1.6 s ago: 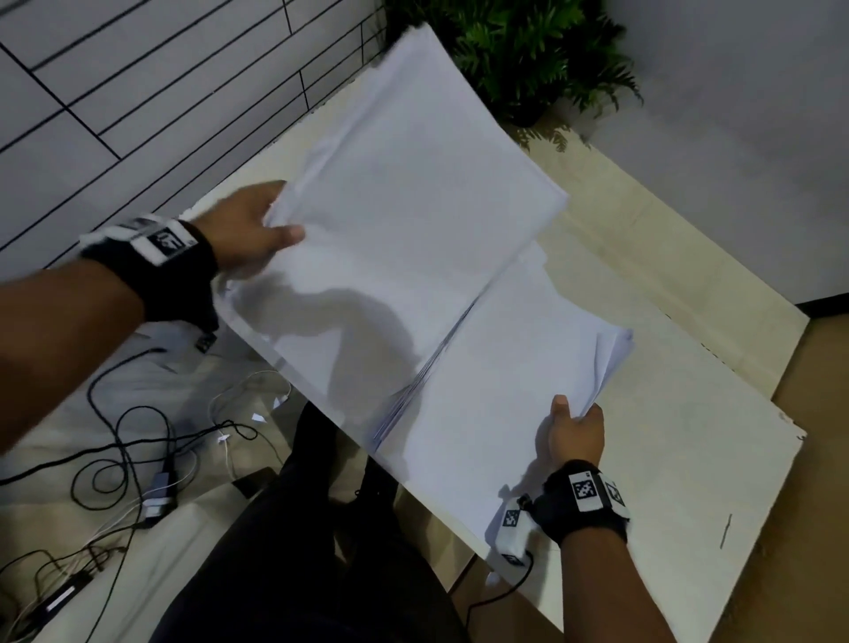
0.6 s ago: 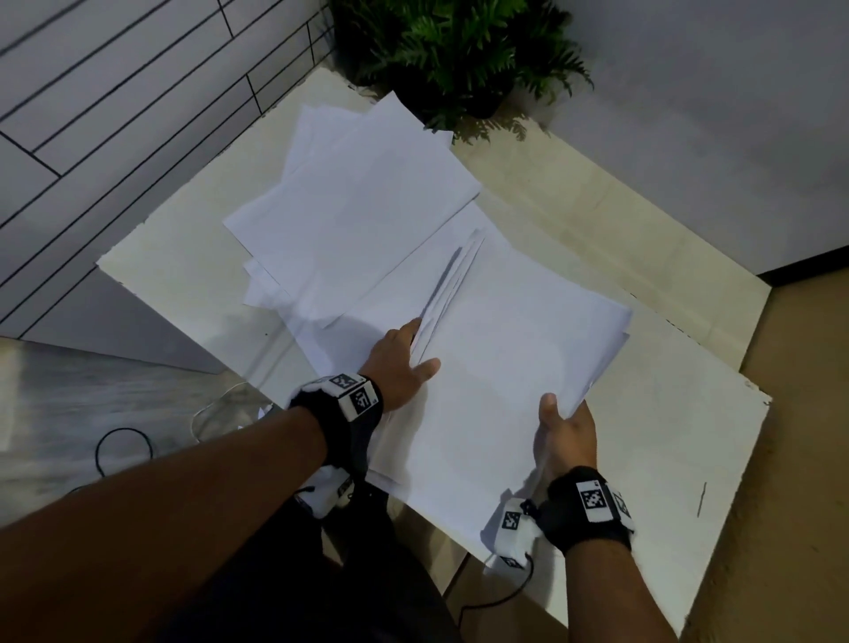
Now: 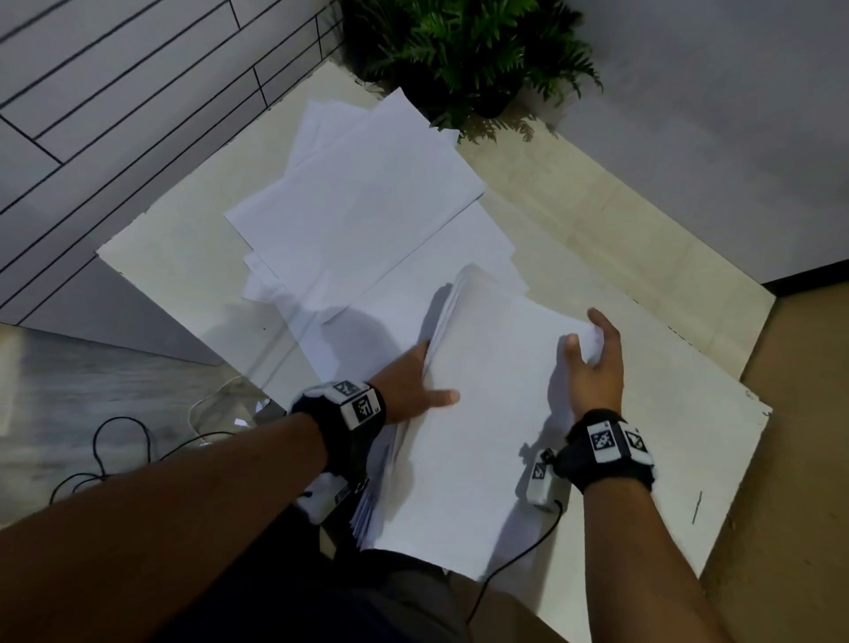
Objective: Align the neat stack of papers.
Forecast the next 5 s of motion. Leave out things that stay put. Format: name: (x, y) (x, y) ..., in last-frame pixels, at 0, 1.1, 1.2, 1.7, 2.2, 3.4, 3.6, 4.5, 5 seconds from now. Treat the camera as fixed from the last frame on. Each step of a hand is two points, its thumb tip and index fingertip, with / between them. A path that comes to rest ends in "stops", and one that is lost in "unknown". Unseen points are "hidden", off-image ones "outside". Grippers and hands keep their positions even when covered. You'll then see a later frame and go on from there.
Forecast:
thick stack of white paper: (480, 424) (466, 423) (466, 419) (465, 423) (458, 404) (467, 407) (467, 408) (467, 413) (460, 431)
few loose white sheets: (356, 206) (356, 206) (356, 206) (356, 206) (356, 206) (385, 231) (388, 229) (433, 88) (482, 130)
left hand: (460, 393)/(445, 341) (448, 314)/(439, 331) (442, 303)/(442, 308) (451, 276)/(446, 270) (426, 261)/(434, 267) (329, 231)/(303, 216) (335, 239)/(306, 202) (321, 130)/(322, 108) (360, 117)/(360, 63)
right hand: (571, 334)/(589, 311) (568, 367)/(532, 391) (576, 354)/(530, 395) (591, 302)/(564, 319) (523, 352)/(518, 358) (549, 358)/(546, 365) (549, 357)/(550, 364) (548, 358)/(550, 366) (546, 360)/(540, 368)

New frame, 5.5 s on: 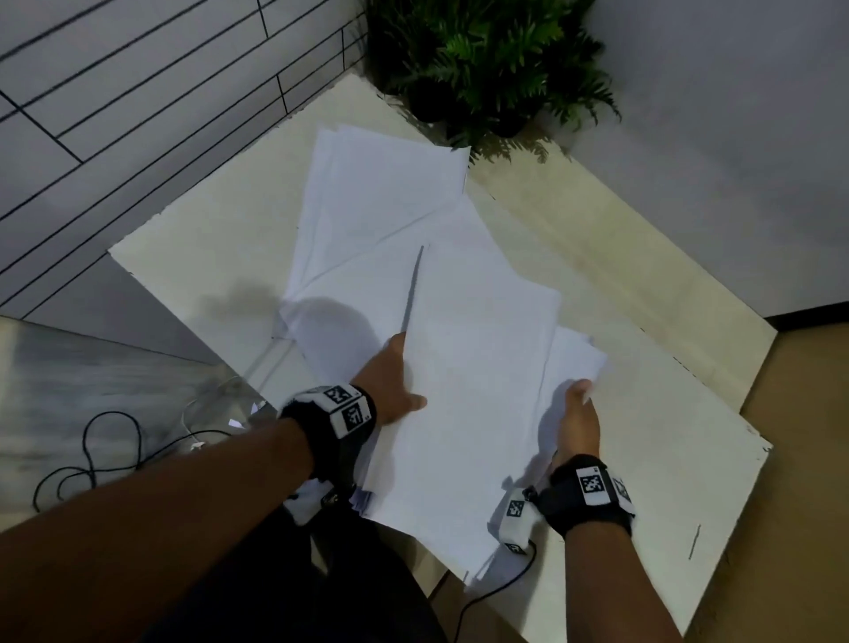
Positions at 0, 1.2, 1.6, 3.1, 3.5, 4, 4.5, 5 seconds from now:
thick stack of white paper: (475, 437) (469, 428) (469, 435) (458, 445) (468, 433) (466, 418) (459, 422) (471, 426)
loose pile of white sheets: (378, 239) (378, 239) (378, 239) (378, 239) (378, 239) (378, 239) (378, 239) (401, 245)
left hand: (431, 395)/(409, 341) (441, 328)/(446, 310) (457, 352)/(448, 301) (468, 317)/(459, 292) (486, 336)/(442, 280) (479, 313)/(450, 263) (459, 313)/(419, 285) (395, 278)/(365, 234)
right hand: (574, 388)/(567, 389) (571, 360)/(571, 365) (575, 342)/(599, 327) (575, 327)/(572, 335) unknown

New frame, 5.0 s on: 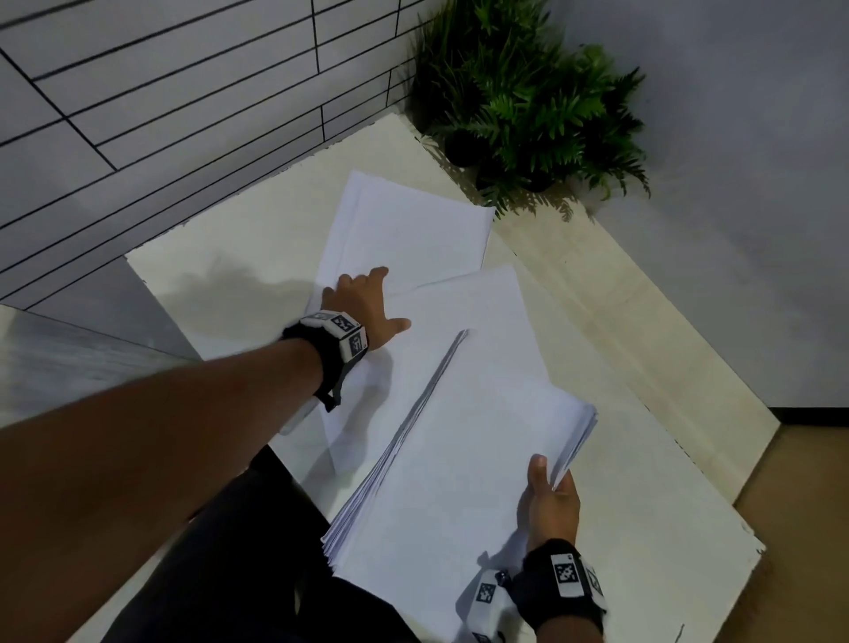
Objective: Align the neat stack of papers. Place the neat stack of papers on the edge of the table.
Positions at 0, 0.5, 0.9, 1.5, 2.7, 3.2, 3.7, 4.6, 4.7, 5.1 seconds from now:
thick stack of white paper: (462, 484) (461, 480) (460, 482) (460, 474) (431, 475) (420, 467) (415, 478) (525, 272) (525, 276) (468, 326)
loose pile of white sheets: (418, 292) (402, 277) (413, 281) (427, 178) hidden hidden hidden hidden hidden hidden
left hand: (407, 322)/(383, 273) (337, 269)/(303, 267) (363, 252)/(333, 249) (338, 183)/(337, 141) (421, 418)/(399, 344) (441, 353)/(423, 292) (426, 347)/(400, 315) (441, 257)/(423, 235) (448, 257)/(434, 232) (408, 283)/(397, 261)
right hand: (533, 457)/(536, 451) (538, 453)/(540, 451) (540, 453)/(541, 449) (539, 452)/(537, 449) (510, 411)/(548, 404) (520, 380)/(535, 357) (517, 396)/(519, 398) (552, 325)/(583, 305) (555, 319)/(584, 305) (505, 360)/(519, 350)

